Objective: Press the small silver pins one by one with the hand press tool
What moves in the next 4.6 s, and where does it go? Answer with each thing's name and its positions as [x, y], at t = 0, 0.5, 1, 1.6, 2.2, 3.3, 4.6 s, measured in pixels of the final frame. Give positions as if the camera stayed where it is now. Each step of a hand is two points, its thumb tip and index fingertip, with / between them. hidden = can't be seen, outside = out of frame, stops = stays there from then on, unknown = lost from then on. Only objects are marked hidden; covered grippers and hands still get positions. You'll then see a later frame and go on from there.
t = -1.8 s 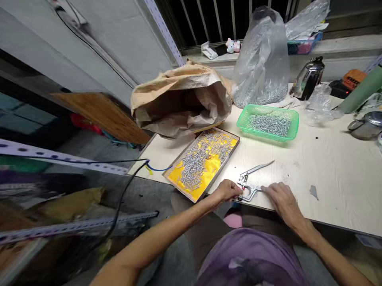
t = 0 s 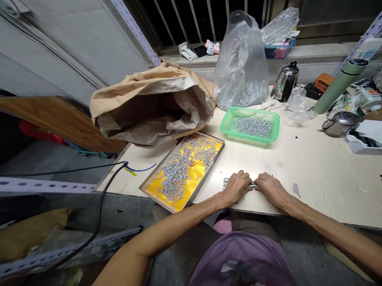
silver hand press pliers: [252, 185] [236, 188] [238, 181] [237, 188] stops
left hand: [252, 187]/[249, 186] [262, 210]/[263, 195] [262, 212]/[264, 196] [195, 176]/[198, 180] [196, 176]/[198, 181] [229, 199]/[223, 201] [229, 195]/[227, 192]
right hand: [256, 186]/[257, 189] [255, 171]/[254, 171] [222, 192]/[219, 196] [256, 123]/[253, 112] [249, 193]/[243, 192] [248, 194]/[247, 198] [248, 193]/[247, 181]

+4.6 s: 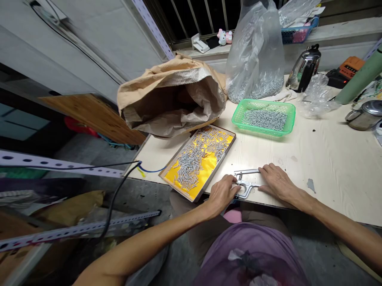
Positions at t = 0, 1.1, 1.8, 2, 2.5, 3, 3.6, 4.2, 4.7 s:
silver hand press pliers: [248, 183] [255, 176] [248, 175] [242, 179] [245, 183] stops
left hand: [240, 187]/[238, 183] [263, 185]/[265, 174] [273, 205]/[273, 195] [258, 196]/[259, 194] [218, 150]/[216, 158] [205, 159]/[210, 160] [237, 182]/[233, 184] [239, 189]/[232, 191] [240, 191]/[233, 193]
right hand: [259, 186]/[258, 174] [267, 177]/[263, 172] [232, 185]/[235, 187] [236, 161]/[235, 165] [255, 164]/[252, 162] [259, 187]/[256, 189] [263, 188]/[259, 187] [268, 191]/[258, 187] [260, 190]/[257, 164]

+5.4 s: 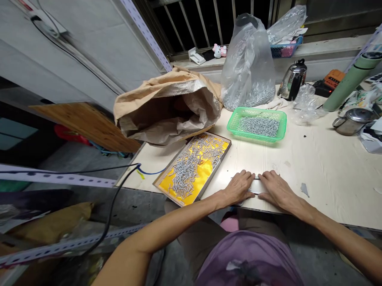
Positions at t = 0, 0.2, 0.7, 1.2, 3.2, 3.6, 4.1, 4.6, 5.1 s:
silver hand press pliers: [255, 185] [255, 186] [241, 180] [245, 175] [250, 184] stops
left hand: [254, 195]/[256, 179] [255, 189]/[252, 184] [260, 197]/[262, 186] [262, 204]/[263, 198] unknown
right hand: [261, 194]/[258, 180] [260, 185]/[261, 186] [261, 175]/[260, 170] [229, 184]/[232, 187] [268, 184]/[263, 187] [271, 187]/[264, 190] [272, 188]/[266, 191] [264, 191]/[255, 166] [265, 191]/[256, 168]

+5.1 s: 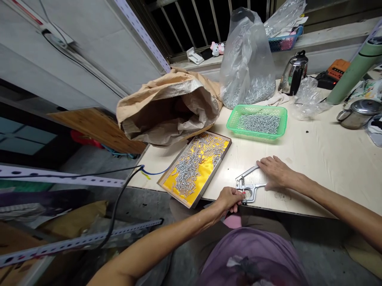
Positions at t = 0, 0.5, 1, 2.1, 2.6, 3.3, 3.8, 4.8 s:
silver hand press pliers: [249, 184] [260, 179] [261, 181] [247, 182] [247, 187] stops
small silver pin: hidden hidden hidden hidden hidden [238, 186] [241, 192] [240, 195]
left hand: [244, 195]/[242, 199] [258, 189]/[258, 176] [259, 182]/[259, 180] [217, 176]/[223, 176] [209, 155]/[213, 157] [238, 188]/[236, 189] [245, 191]/[238, 195] [242, 193]/[236, 198]
right hand: [266, 188]/[256, 165] [265, 184]/[263, 175] [264, 181]/[265, 180] [231, 182]/[230, 185] [258, 144]/[255, 140] [266, 190]/[262, 191] [266, 192]/[262, 191] [263, 190]/[263, 177]

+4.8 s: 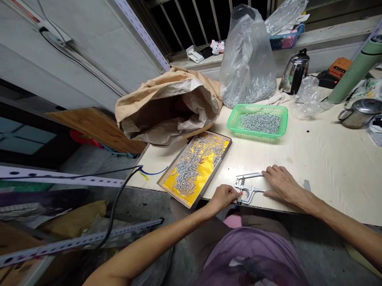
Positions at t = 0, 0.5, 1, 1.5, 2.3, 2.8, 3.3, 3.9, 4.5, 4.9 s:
silver hand press pliers: [248, 187] [261, 184] [261, 181] [247, 187] [244, 189] [245, 186] [249, 187] [248, 187] [248, 187] [262, 185]
small silver pin: hidden hidden hidden hidden hidden [220, 160] [242, 191] [242, 193] [241, 192] hidden
left hand: [243, 193]/[237, 198] [260, 191]/[262, 179] [261, 187]/[260, 180] [277, 215]/[276, 194] [208, 153]/[209, 155] [219, 162]/[220, 165] [241, 191]/[240, 195] [241, 194]/[239, 199] [241, 189]/[239, 193] [261, 193]/[265, 173]
right hand: [264, 190]/[263, 177] [269, 190]/[265, 182] [267, 185]/[266, 180] [258, 169]/[257, 170] [252, 130]/[251, 128] [261, 185]/[259, 186] [266, 193]/[262, 192] [262, 195]/[258, 175] [263, 192]/[259, 178] [267, 193]/[262, 176]

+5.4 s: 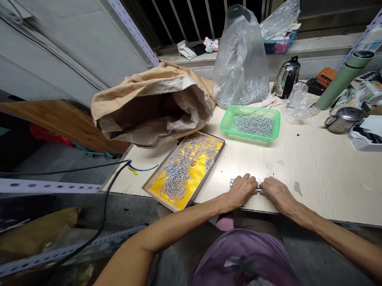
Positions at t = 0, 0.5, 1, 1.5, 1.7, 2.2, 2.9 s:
silver hand press pliers: [257, 188] [241, 191] [244, 186] [240, 194] [240, 194] [243, 193] [240, 186]
small silver pin: hidden hidden hidden hidden hidden [220, 173] [233, 196]
left hand: [256, 192]/[253, 189] [267, 214]/[268, 198] [265, 238]/[265, 225] [201, 155]/[203, 162] [202, 157]/[205, 162] [218, 173]/[218, 175] [235, 197]/[230, 201]
right hand: [261, 188]/[262, 193] [261, 171]/[260, 172] [229, 193]/[232, 196] [250, 131]/[249, 128] [257, 152]/[254, 146] [259, 199]/[254, 196] [255, 190]/[249, 190]

